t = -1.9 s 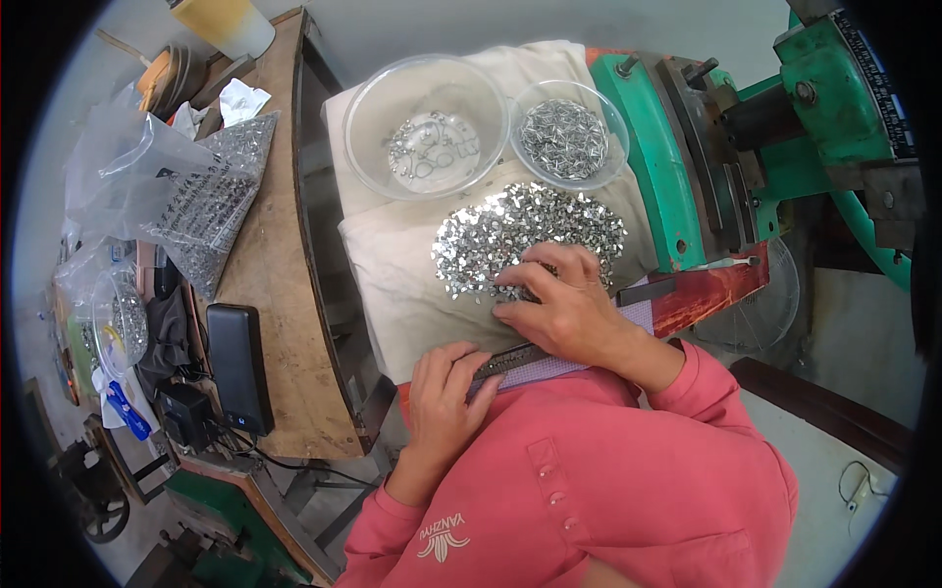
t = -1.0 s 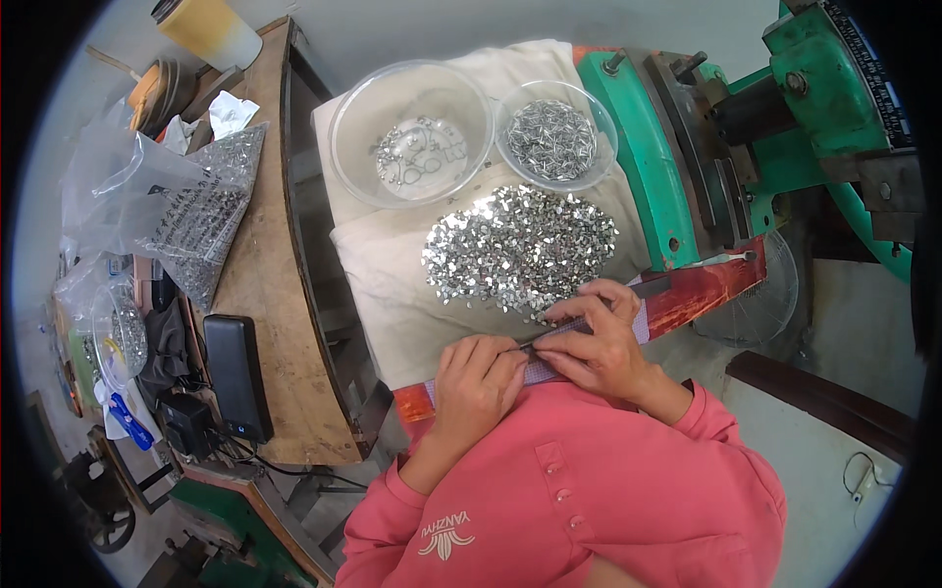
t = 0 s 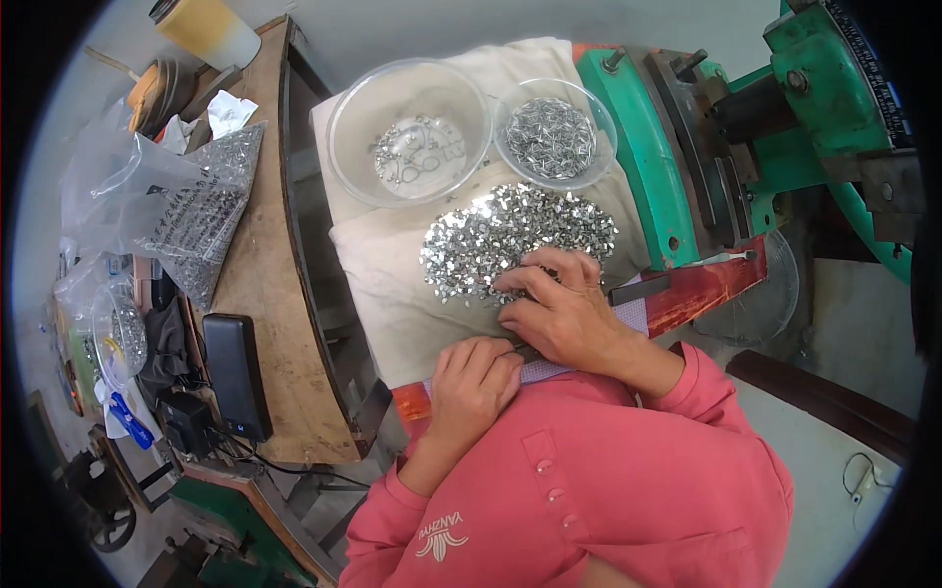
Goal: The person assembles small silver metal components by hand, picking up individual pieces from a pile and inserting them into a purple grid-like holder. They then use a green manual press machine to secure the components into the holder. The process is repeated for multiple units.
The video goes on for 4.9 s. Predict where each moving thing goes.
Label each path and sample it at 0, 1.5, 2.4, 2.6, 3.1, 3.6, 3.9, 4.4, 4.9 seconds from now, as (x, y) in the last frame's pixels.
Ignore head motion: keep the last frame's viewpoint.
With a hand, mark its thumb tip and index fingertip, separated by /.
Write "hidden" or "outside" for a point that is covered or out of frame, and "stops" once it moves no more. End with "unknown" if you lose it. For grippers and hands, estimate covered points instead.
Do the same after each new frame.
long dark metal holder strip: (556, 337) (557, 335) (557, 339) (557, 338) (564, 333) (562, 336) (561, 335) (550, 343) (539, 347)
left hand: (514, 366)/(514, 360) (525, 364)/(527, 353) (511, 376)/(497, 358) (525, 367)/(520, 353) (528, 363)/(525, 352) (519, 369)/(511, 352) (522, 363)/(519, 350) (496, 380)/(484, 361) (477, 383)/(468, 368)
right hand: (517, 326)/(516, 320) (549, 330)/(554, 326) (522, 315)/(522, 315) (535, 317)/(537, 313) (557, 351)/(559, 345) (567, 352)/(562, 343) (562, 356)/(556, 350) (562, 360)/(550, 348) (537, 364)/(533, 361)

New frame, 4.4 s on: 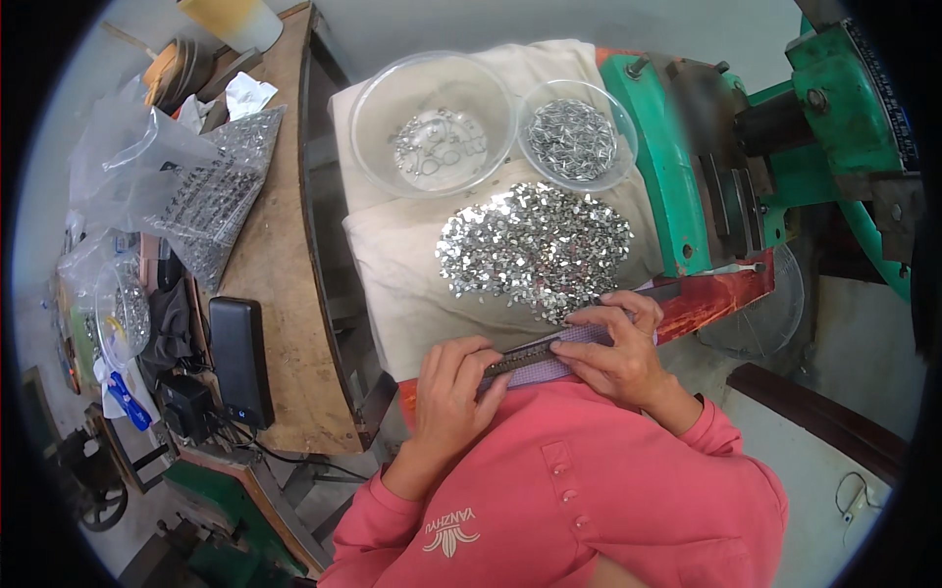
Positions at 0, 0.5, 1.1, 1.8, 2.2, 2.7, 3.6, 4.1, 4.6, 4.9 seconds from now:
long dark metal holder strip: (559, 344) (549, 347) (541, 347) (536, 352) (543, 346) (540, 350) (545, 339) (543, 342) (538, 341) (534, 340)
left hand: (504, 378)/(493, 358) (484, 380)/(476, 364) (493, 374)/(486, 364) (480, 387)/(476, 361) (476, 378)/(473, 358) (477, 381)/(478, 361) (470, 366)/(471, 347) (467, 371)/(465, 351) (478, 370)/(470, 348) (486, 367)/(476, 344)
right hand: (570, 361)/(560, 348) (545, 364)/(542, 360) (528, 366)/(528, 361) (568, 360)/(566, 341) (565, 356)/(562, 337) (570, 359)/(567, 345) (559, 349)/(563, 330) (558, 353)/(563, 337) (572, 348)/(572, 340) (575, 338)/(575, 337)

